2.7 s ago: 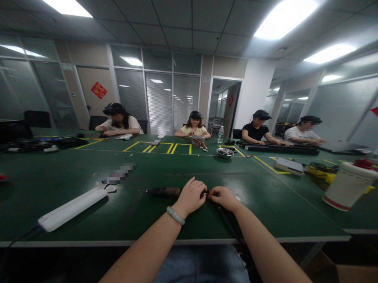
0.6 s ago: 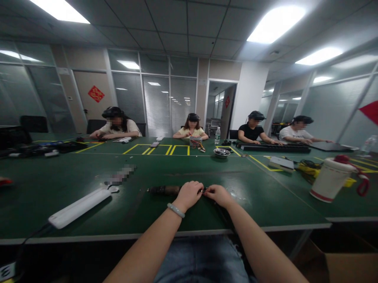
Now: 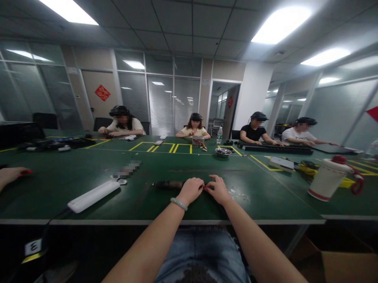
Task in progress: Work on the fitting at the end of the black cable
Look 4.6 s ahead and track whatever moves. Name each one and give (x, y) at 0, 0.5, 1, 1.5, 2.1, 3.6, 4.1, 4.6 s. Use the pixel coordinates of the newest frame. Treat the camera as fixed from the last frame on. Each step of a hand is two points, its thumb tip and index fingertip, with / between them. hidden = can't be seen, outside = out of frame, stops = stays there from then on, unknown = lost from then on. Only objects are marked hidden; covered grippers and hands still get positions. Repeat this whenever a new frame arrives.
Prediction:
black electric screwdriver with cable: (178, 186) (179, 185) (178, 185) (178, 185) (258, 179) (268, 178) (261, 177) (241, 178)
right hand: (206, 189)/(206, 188) (206, 188)/(206, 189) (206, 188)/(206, 189) (205, 188)/(206, 190) (279, 189)/(282, 194) (279, 190)/(289, 192) (266, 187)/(271, 190) (239, 184)/(237, 188)

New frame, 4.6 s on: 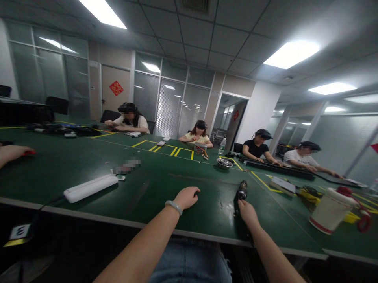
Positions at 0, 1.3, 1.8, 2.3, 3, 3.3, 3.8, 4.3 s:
black electric screwdriver with cable: (241, 194) (175, 195) (178, 192) (179, 192) (180, 193) (178, 193) (176, 192) (175, 193)
left hand: (198, 196)/(201, 191) (200, 190)/(195, 193) (201, 202)/(203, 197) (202, 203)/(204, 199) (205, 202)/(204, 200) (203, 203)/(203, 202) (201, 202)/(200, 201) (200, 204)/(200, 202)
right hand: (239, 200)/(236, 203) (212, 200)/(208, 197) (212, 217)/(212, 213) (210, 193)/(210, 194) (209, 205)/(210, 205) (210, 208)/(209, 207) (207, 205)/(206, 206) (205, 205)/(205, 207)

